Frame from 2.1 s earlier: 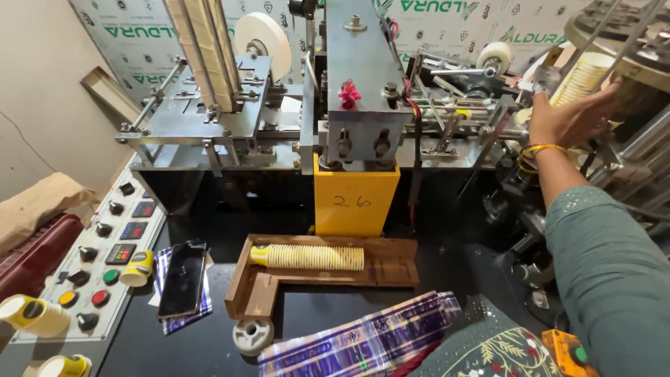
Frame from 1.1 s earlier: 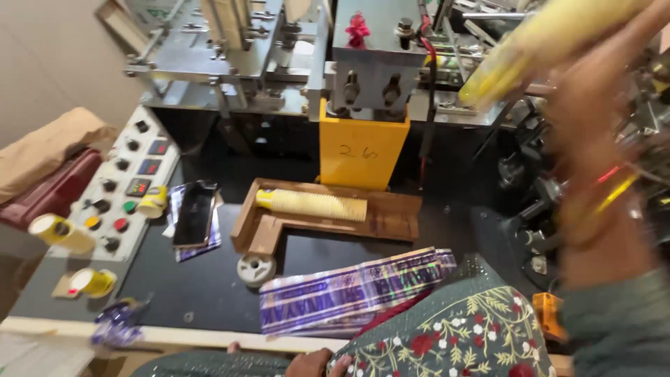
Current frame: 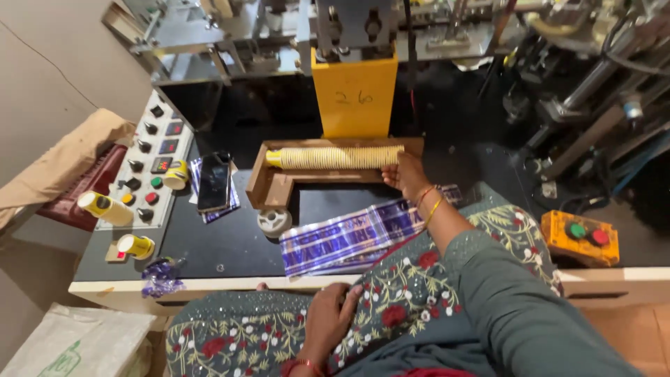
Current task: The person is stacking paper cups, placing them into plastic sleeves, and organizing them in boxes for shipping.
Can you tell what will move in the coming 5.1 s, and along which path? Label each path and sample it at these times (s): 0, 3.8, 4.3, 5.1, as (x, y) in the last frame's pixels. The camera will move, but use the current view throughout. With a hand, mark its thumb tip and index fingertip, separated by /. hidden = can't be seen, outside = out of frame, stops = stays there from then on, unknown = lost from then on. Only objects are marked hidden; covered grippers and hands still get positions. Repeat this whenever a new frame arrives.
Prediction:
long stack of yellow paper cups: (333, 158) (350, 154) stops
clear plastic sleeve with purple print: (361, 234) (397, 208) (382, 209) (373, 213)
right hand: (400, 151)/(389, 160) (328, 229)/(322, 222) (321, 237)/(318, 233) (351, 223)/(348, 216)

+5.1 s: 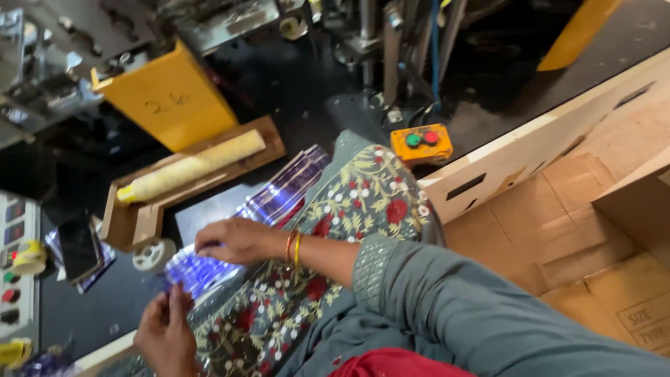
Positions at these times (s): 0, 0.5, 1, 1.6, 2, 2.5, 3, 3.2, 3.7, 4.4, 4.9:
clear plastic sleeve with purple print: (236, 232) (245, 245) (232, 256) (208, 270) (201, 271) (197, 266) (188, 267) (190, 270) (186, 261) (186, 269) (187, 261)
left hand: (176, 291)/(180, 291) (186, 269)/(195, 273) (202, 269)/(216, 276) (205, 266)/(210, 284) (208, 271)/(203, 288) (207, 268)/(200, 291) (182, 278)/(178, 285) (179, 281)/(167, 274) (185, 274)/(177, 273) (194, 278)/(187, 278) (189, 277)/(183, 280)
right hand: (204, 257)/(200, 251) (181, 246)/(181, 241) (201, 251)/(191, 249) (177, 257)/(174, 248) (182, 271)/(197, 260) (187, 258)/(198, 251) (189, 254)/(199, 247) (185, 265)/(193, 255) (190, 260)/(196, 252) (186, 272)/(193, 264) (192, 262)/(202, 255)

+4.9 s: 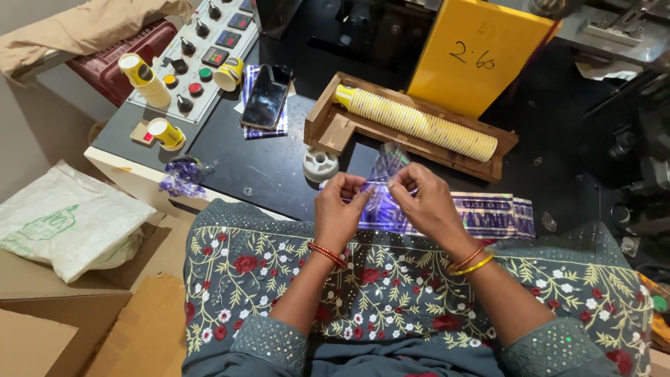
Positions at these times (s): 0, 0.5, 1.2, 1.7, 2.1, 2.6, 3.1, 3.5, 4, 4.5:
long stack of yellow paper cups: (416, 121) (416, 121) (416, 121) (416, 121) (416, 121) (415, 117) (413, 113) (407, 111) (402, 119) (393, 114)
short stack of yellow paper cups: hidden hidden hidden hidden hidden hidden hidden (488, 138) (504, 146) (504, 146)
clear plastic sleeve with purple print: (384, 178) (388, 179) (430, 204) (434, 204) (432, 203) (425, 202) (423, 202) (422, 201) (414, 201) (387, 201)
left hand: (372, 190)/(363, 186) (376, 189)/(374, 179) (356, 176)/(354, 181) (371, 185)/(366, 187) (371, 186)/(367, 190) (375, 188)/(369, 192) (376, 189)/(370, 194) (375, 189)/(369, 192) (374, 183)/(371, 187) (371, 180)/(371, 182)
right hand: (393, 184)/(400, 185) (386, 189)/(390, 191) (506, 128)/(505, 126) (503, 150)/(499, 143) (506, 147)/(504, 140) (475, 146)/(483, 130) (467, 151)/(478, 133) (478, 148)/(484, 125) (441, 154)/(454, 137) (386, 75)/(359, 88)

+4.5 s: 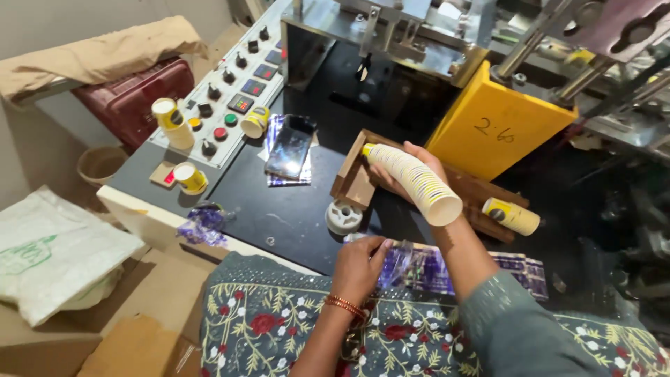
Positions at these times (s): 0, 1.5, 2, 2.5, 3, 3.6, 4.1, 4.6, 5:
long stack of yellow paper cups: (412, 178) (390, 360) (443, 362) outside (407, 337) (316, 289) (338, 334) outside (383, 355)
clear plastic sleeve with purple print: (403, 264) (374, 341) (415, 343) outside (401, 351) (327, 294) outside (349, 376) outside
right hand: (405, 140)/(378, 148) outside/(455, 338) outside/(452, 348) outside outside (444, 341)/(446, 327) outside outside/(417, 376) outside/(410, 372)

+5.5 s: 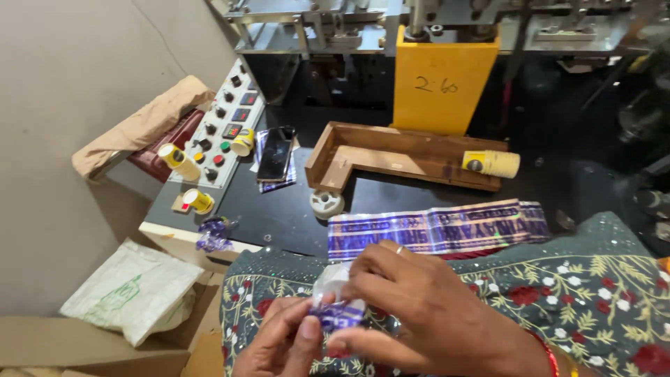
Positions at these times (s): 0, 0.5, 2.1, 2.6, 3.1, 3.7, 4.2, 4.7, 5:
long stack of yellow paper cups: (337, 295) (340, 285) outside hidden hidden hidden hidden hidden hidden
clear plastic sleeve with purple print: (337, 308) (340, 287) outside hidden hidden hidden hidden hidden hidden
stack of yellow paper cups: outside outside outside outside outside outside outside outside (470, 143)
clear plastic sleeve with purple print: (431, 230) (431, 230) (431, 230) (420, 218) (438, 245) (446, 248) (443, 266) (447, 234) (445, 238)
left hand: (313, 319)/(325, 301) (296, 288)/(290, 276) outside (372, 247)/(359, 235) (394, 254)/(391, 249) (397, 255)/(395, 249) (399, 274)/(396, 269) (395, 242)/(392, 239) (392, 245)/(389, 242)
right hand: (349, 334)/(344, 299) (368, 289)/(385, 292) unknown

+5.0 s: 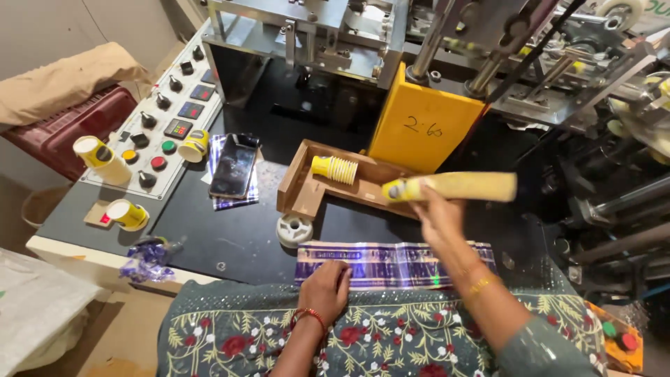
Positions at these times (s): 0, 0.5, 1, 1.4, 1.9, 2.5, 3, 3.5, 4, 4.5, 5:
stack of yellow paper cups: (450, 187) (391, 186) (379, 188) (379, 185) (388, 189) stops
clear plastic sleeve with purple print: (393, 265) (393, 267) (391, 268) (391, 268) (398, 268) (402, 273) (404, 258) (387, 260) (405, 229) (406, 223) (412, 222)
left hand: (348, 272)/(345, 268) (346, 273)/(342, 270) (360, 286)/(351, 269) (350, 284)/(348, 277) (349, 274)/(330, 267) (329, 256)/(322, 265) (322, 269)/(317, 265) (322, 257)/(321, 258) (308, 254)/(305, 252) (298, 245)/(299, 259) (300, 246)/(300, 265)
right hand: (423, 186)/(435, 178) (447, 202)/(445, 203) (427, 205)/(427, 201) (421, 209)/(422, 198) (440, 213)/(436, 210) (399, 274)/(390, 222) (468, 218)/(463, 210) (390, 274)/(378, 219) (471, 209)/(468, 196) (491, 179)/(487, 178) (502, 165)/(498, 171)

